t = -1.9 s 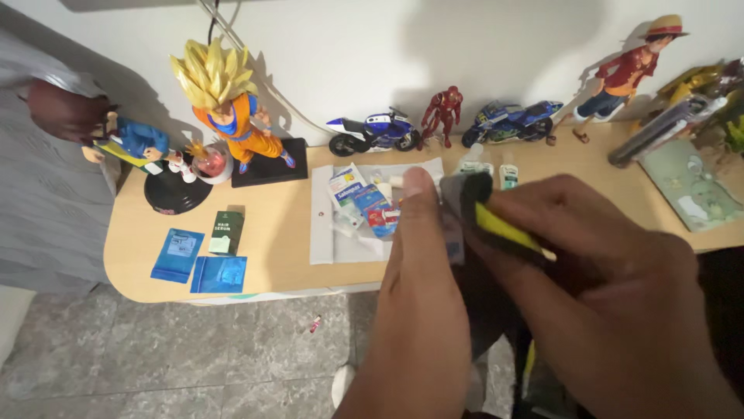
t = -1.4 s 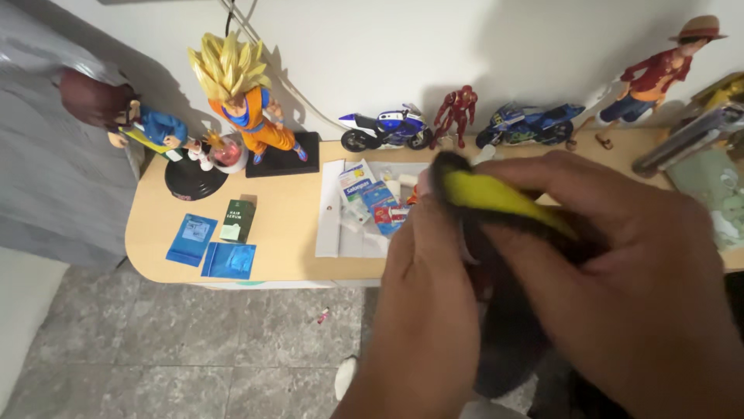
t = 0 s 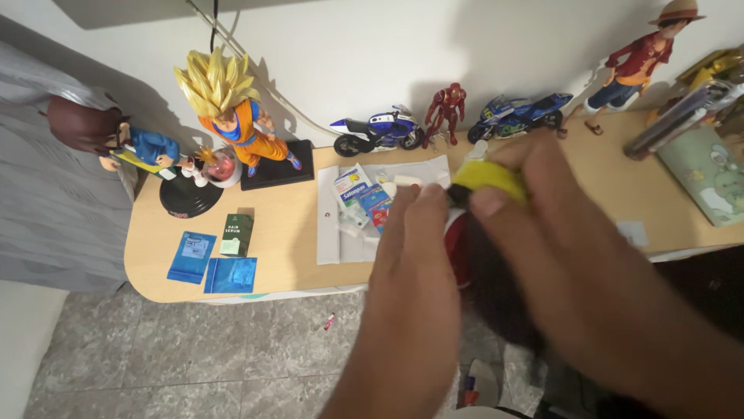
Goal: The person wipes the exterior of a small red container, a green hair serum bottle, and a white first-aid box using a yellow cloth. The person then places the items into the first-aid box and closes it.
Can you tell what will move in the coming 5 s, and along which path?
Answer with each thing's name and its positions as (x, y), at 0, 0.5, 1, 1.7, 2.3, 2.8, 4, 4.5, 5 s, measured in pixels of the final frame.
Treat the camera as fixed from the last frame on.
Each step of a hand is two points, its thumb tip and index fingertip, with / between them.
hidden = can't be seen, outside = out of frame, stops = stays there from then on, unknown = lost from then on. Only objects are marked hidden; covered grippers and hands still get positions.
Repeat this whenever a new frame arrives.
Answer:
red and white tape roll: (457, 247) (443, 237) (461, 232) (427, 223) (434, 248) (427, 252) (405, 222) (433, 246) (409, 226)
yellow and gray cloth: (494, 242) (498, 237) (510, 232) (502, 256) (495, 257) (484, 258) (470, 262) (480, 249) (473, 253)
left hand: (433, 198)/(428, 179) (402, 185)/(444, 196) (417, 191)/(456, 181) (367, 196)/(432, 195) (381, 189)/(448, 208) (398, 230)/(453, 235) (353, 199)/(426, 207) (399, 203)/(455, 196) (376, 208)/(464, 214)
right hand: (494, 204)/(492, 184) (483, 216)/(493, 184) (497, 196)/(496, 176) (480, 210)/(478, 199) (455, 238)/(454, 211) (444, 260)/(444, 225) (448, 275)/(433, 228) (452, 241)/(447, 202) (447, 258)/(441, 220)

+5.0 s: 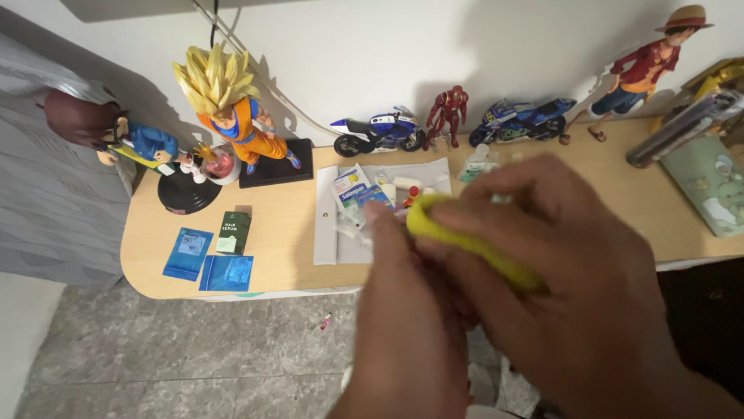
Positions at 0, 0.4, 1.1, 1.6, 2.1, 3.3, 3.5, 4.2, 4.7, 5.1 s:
red and white tape roll: (405, 223) (403, 198) (397, 219) (395, 241) (409, 228) (479, 244) (462, 235) (442, 210) (439, 221) (453, 213)
yellow and gray cloth: (467, 250) (455, 265) (474, 260) (470, 263) (492, 264) (547, 229) (525, 209) (526, 223) (514, 232) (522, 196)
left hand: (371, 205)/(460, 212) (352, 189)/(427, 198) (354, 190)/(441, 206) (371, 200)/(457, 217) (369, 196)/(434, 211) (411, 170)/(488, 183) (394, 169)/(482, 182) (372, 159)/(454, 192) (378, 169)/(460, 170) (377, 151)/(436, 153)
right hand: (441, 255)/(435, 216) (427, 272)/(421, 226) (440, 258)/(451, 217) (424, 275)/(432, 226) (453, 263)/(487, 204) (490, 181)/(497, 164) (474, 181)/(479, 154) (478, 196)/(481, 172) (452, 199)/(455, 165) (458, 158)/(459, 135)

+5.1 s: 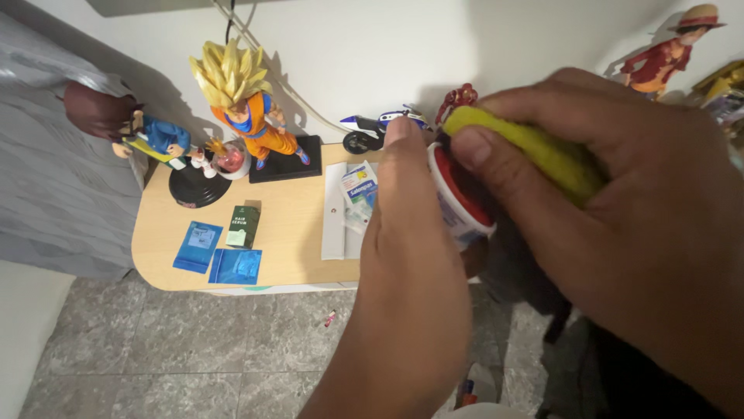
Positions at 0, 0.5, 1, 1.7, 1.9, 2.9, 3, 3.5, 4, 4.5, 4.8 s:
red and white tape roll: (460, 196) (443, 193) (424, 174) (433, 199) (408, 175) (460, 138) (464, 125) (473, 147) (441, 156) (433, 149) (443, 141)
yellow and gray cloth: (529, 175) (517, 186) (521, 201) (499, 168) (512, 194) (535, 212) (539, 212) (543, 188) (517, 184) (518, 183) (539, 196)
left hand: (386, 131)/(443, 138) (384, 140)/(466, 157) (354, 119)/(455, 153) (370, 133)/(458, 156) (340, 137)/(435, 154) (393, 101)/(492, 140) (463, 122)/(480, 155) (413, 126)/(484, 143) (410, 137)/(473, 170) (403, 140)/(463, 154) (397, 127)/(461, 138)
right hand: (466, 138)/(467, 117) (453, 157)/(464, 131) (464, 175)/(465, 149) (439, 154)/(443, 117) (458, 182)/(452, 153) (496, 151)/(483, 121) (530, 111)/(491, 116) (522, 135)/(523, 107) (469, 172)/(473, 127) (462, 166)/(464, 120) (478, 175)/(476, 146)

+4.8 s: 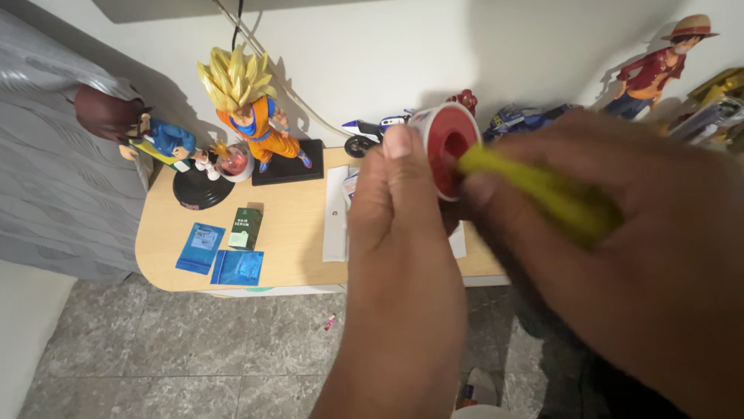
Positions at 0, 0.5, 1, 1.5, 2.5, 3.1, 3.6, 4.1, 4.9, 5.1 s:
red and white tape roll: (443, 149) (464, 161) (471, 160) (484, 146) (452, 153) (478, 186) (490, 157) (481, 180) (371, 250) (336, 230)
yellow and gray cloth: (537, 204) (528, 220) (535, 210) (543, 273) (525, 206) (521, 188) (535, 186) (525, 229) (432, 312) (423, 315)
left hand: (399, 136)/(462, 146) (438, 152)/(482, 167) (438, 159)/(474, 189) (520, 159)/(463, 113) (473, 167)/(480, 132) (474, 172)/(485, 128) (487, 170)/(495, 129) (485, 203)/(471, 162) (373, 248)/(396, 241) (335, 237)/(362, 234)
right hand: (477, 183)/(475, 154) (506, 160)/(499, 143) (500, 157)/(514, 143) (538, 138)/(492, 170) (498, 143)/(498, 117) (492, 161)/(481, 139) (524, 111)/(501, 101) (525, 174)/(515, 163) (430, 251)/(433, 252) (418, 243)/(416, 243)

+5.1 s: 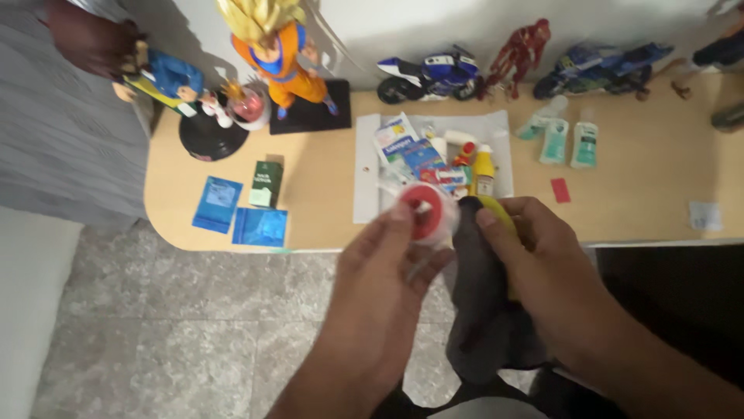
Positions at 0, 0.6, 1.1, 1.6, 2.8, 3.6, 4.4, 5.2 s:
red and white tape roll: (424, 213) (430, 196) (464, 189) (509, 201) (418, 190) (436, 156) stops
yellow and gray cloth: (486, 297) (442, 265) (501, 250) (578, 247) (497, 295) (515, 295) (446, 278) (687, 196)
green hair serum box: (265, 184) (265, 184) (265, 184) (265, 184) (265, 184) (265, 184) (278, 174) (583, 127)
left hand: (396, 209)/(425, 205) (417, 180)/(428, 192) (448, 176)/(461, 203) (503, 184)/(523, 218) (425, 190)/(408, 190) (344, 169)/(323, 164) (275, 176)/(272, 173) (605, 134)/(595, 90)
right hand: (485, 216)/(476, 213) (446, 186)/(441, 194) (466, 202)/(471, 171) (547, 212)/(533, 167) (485, 252)/(481, 258) (526, 231)/(509, 234) (439, 205)/(435, 225) (685, 86)/(694, 84)

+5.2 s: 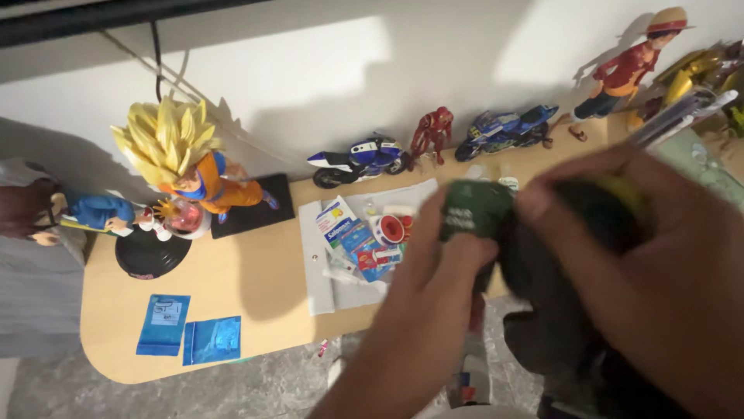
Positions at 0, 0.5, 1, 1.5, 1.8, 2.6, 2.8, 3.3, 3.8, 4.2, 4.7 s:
yellow and gray cloth: (558, 285) (628, 259) (635, 252) (493, 316) (485, 318) (588, 340) (589, 322) (542, 274) (451, 312) (455, 347) (575, 332)
green hair serum box: (474, 227) (549, 243) (556, 235) (464, 249) (456, 308) (538, 300) (551, 302) (492, 255) (395, 224) (359, 217) (424, 283)
left hand: (484, 240)/(479, 193) (536, 246)/(538, 212) (564, 217)/(548, 175) (395, 246)/(462, 226) (400, 263)/(441, 255) (554, 286)/(542, 303) (527, 254)/(547, 259) (449, 220)/(476, 220) (349, 211)/(412, 198) (368, 208)/(337, 191) (470, 306)/(436, 246)
right hand: (529, 199)/(543, 190) (591, 234)/(610, 206) (606, 223)/(611, 176) (467, 324)/(445, 275) (453, 310)/(438, 267) (554, 233)/(519, 249) (573, 236)/(525, 246) (533, 224)/(536, 215) (460, 290)/(426, 225) (460, 296)/(432, 228) (486, 230)/(471, 214)

